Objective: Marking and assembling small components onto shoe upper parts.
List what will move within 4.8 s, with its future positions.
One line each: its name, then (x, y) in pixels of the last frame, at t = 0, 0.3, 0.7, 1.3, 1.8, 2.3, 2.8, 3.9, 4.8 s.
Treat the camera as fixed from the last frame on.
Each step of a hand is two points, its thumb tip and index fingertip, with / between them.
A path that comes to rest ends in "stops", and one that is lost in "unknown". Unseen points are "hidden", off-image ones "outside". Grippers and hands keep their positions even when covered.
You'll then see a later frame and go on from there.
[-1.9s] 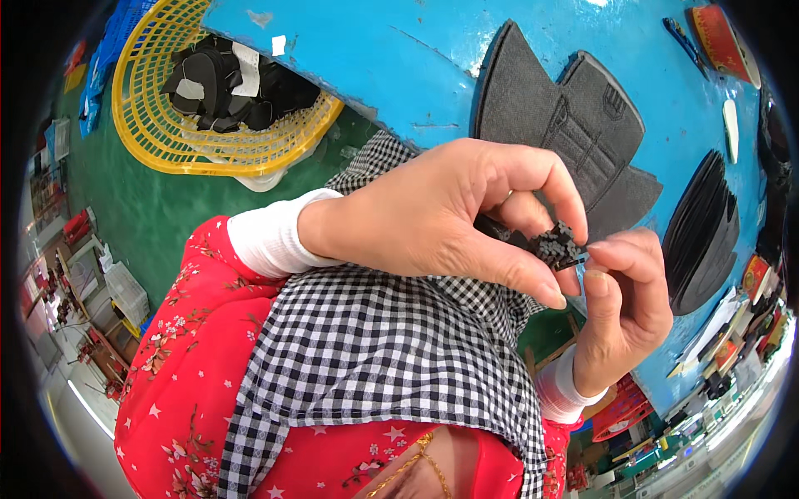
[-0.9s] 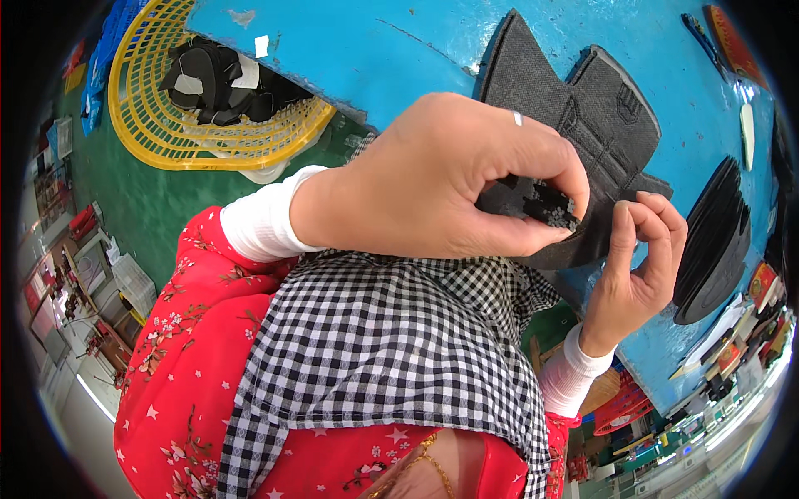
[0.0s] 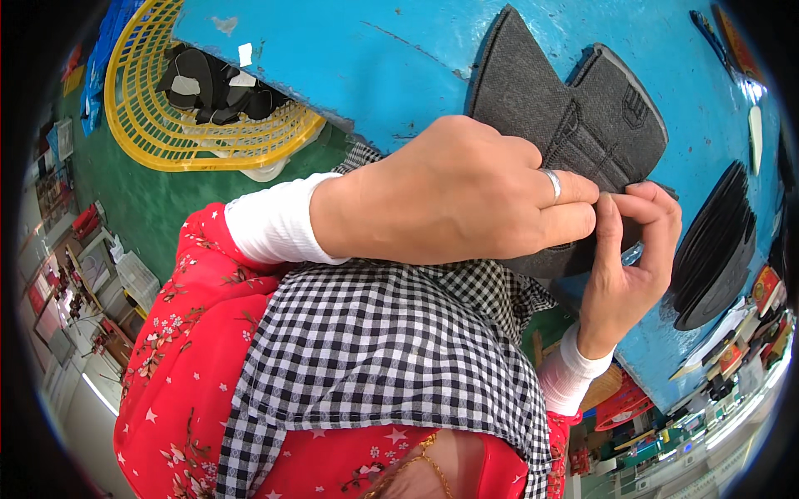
bundle of small black strips: (551, 224) (555, 228) (536, 287) (549, 185) (533, 250) (567, 320) (546, 323) (542, 318) (532, 277)
left hand: (526, 212)/(556, 205) (529, 216)/(559, 208) (513, 319)/(543, 281) (539, 220)/(573, 198) (529, 240)/(579, 260) (567, 331)/(587, 307) (543, 337)/(555, 327) (516, 311)/(520, 299) (507, 299)/(534, 265)
right hand: (602, 199)/(619, 203) (628, 212)/(650, 217) (539, 298)/(565, 287) (619, 196)/(624, 194) (546, 346)/(555, 341) (519, 354)/(621, 319) (506, 329)/(564, 303) (500, 333)/(555, 298) (518, 277)/(541, 261)

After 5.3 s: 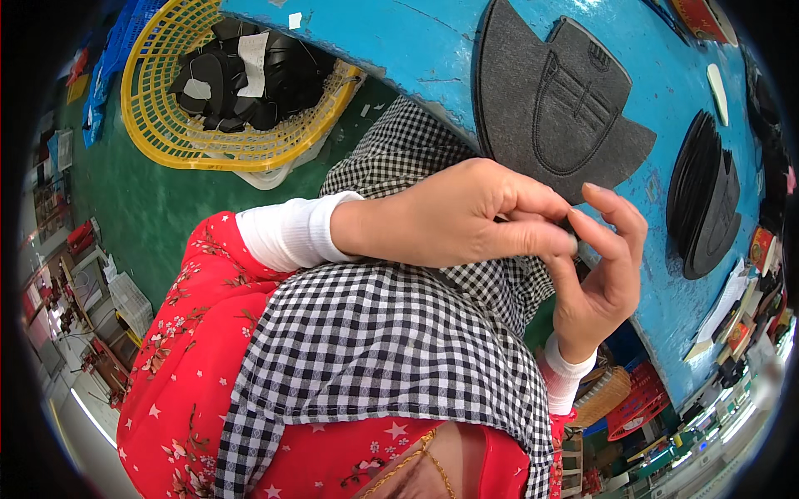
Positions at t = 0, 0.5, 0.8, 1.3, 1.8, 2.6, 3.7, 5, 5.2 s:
bundle of small black strips: (564, 230) (565, 239) (568, 228) (574, 181) (578, 170) (584, 152) (570, 144) (563, 60) (577, 74)
left hand: (555, 252)/(575, 232) (549, 264)/(567, 233) (559, 255)/(575, 227) (552, 203)/(572, 182) (533, 186)/(564, 161) (564, 169)/(588, 146) (554, 175)/(579, 150) (576, 88)/(595, 61) (603, 72)/(623, 88)
right hand: (537, 244)/(574, 214) (575, 248)/(593, 237) (583, 242)/(593, 235) (592, 223)/(599, 219) (610, 174)/(618, 173) (633, 179)/(650, 174) (604, 190)/(617, 185) (643, 152)/(651, 148) (595, 193)/(637, 167)

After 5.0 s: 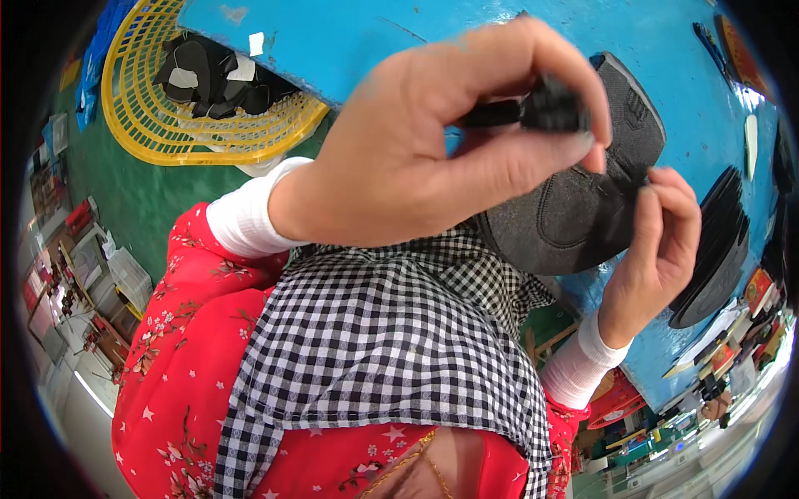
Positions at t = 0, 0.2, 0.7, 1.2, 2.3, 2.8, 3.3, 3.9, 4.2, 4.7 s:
bundle of small black strips: (553, 110) (572, 118) (549, 128) (592, 247) hidden hidden (566, 211) (552, 258) (558, 216) (558, 231)
left hand: (563, 147)/(595, 117) (603, 131)/(628, 135) (550, 63)/(605, 149) (558, 262)/(591, 245) (516, 196)/(548, 185) (527, 193)/(532, 192) (535, 210)/(559, 200) (523, 258)/(542, 241) (520, 220)/(546, 209) (501, 173)/(525, 164)
right hand: (641, 190)/(651, 188) (573, 240)/(626, 221) (567, 236)/(590, 224) (597, 261)/(627, 244) (604, 191)/(613, 190) (602, 196)/(611, 195) (628, 215)/(640, 215) (553, 264)/(573, 257) (570, 227)/(585, 224) (581, 178)/(592, 172)

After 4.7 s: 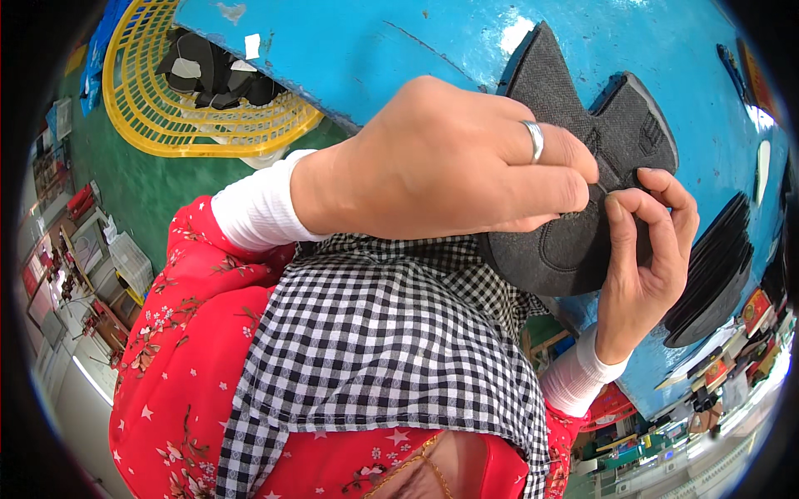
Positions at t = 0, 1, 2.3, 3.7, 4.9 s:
bundle of small black strips: (587, 262) (582, 289) (615, 221) hidden (584, 156)
left hand: (534, 196)/(561, 191) (553, 296)/(578, 275) (581, 203)/(614, 204) (550, 175)/(578, 167) (560, 153)/(585, 150)
right hand: (608, 202)/(620, 198) (566, 297)/(601, 289) (640, 207)/(654, 215) (617, 179)/(632, 181) (651, 234)/(659, 238)

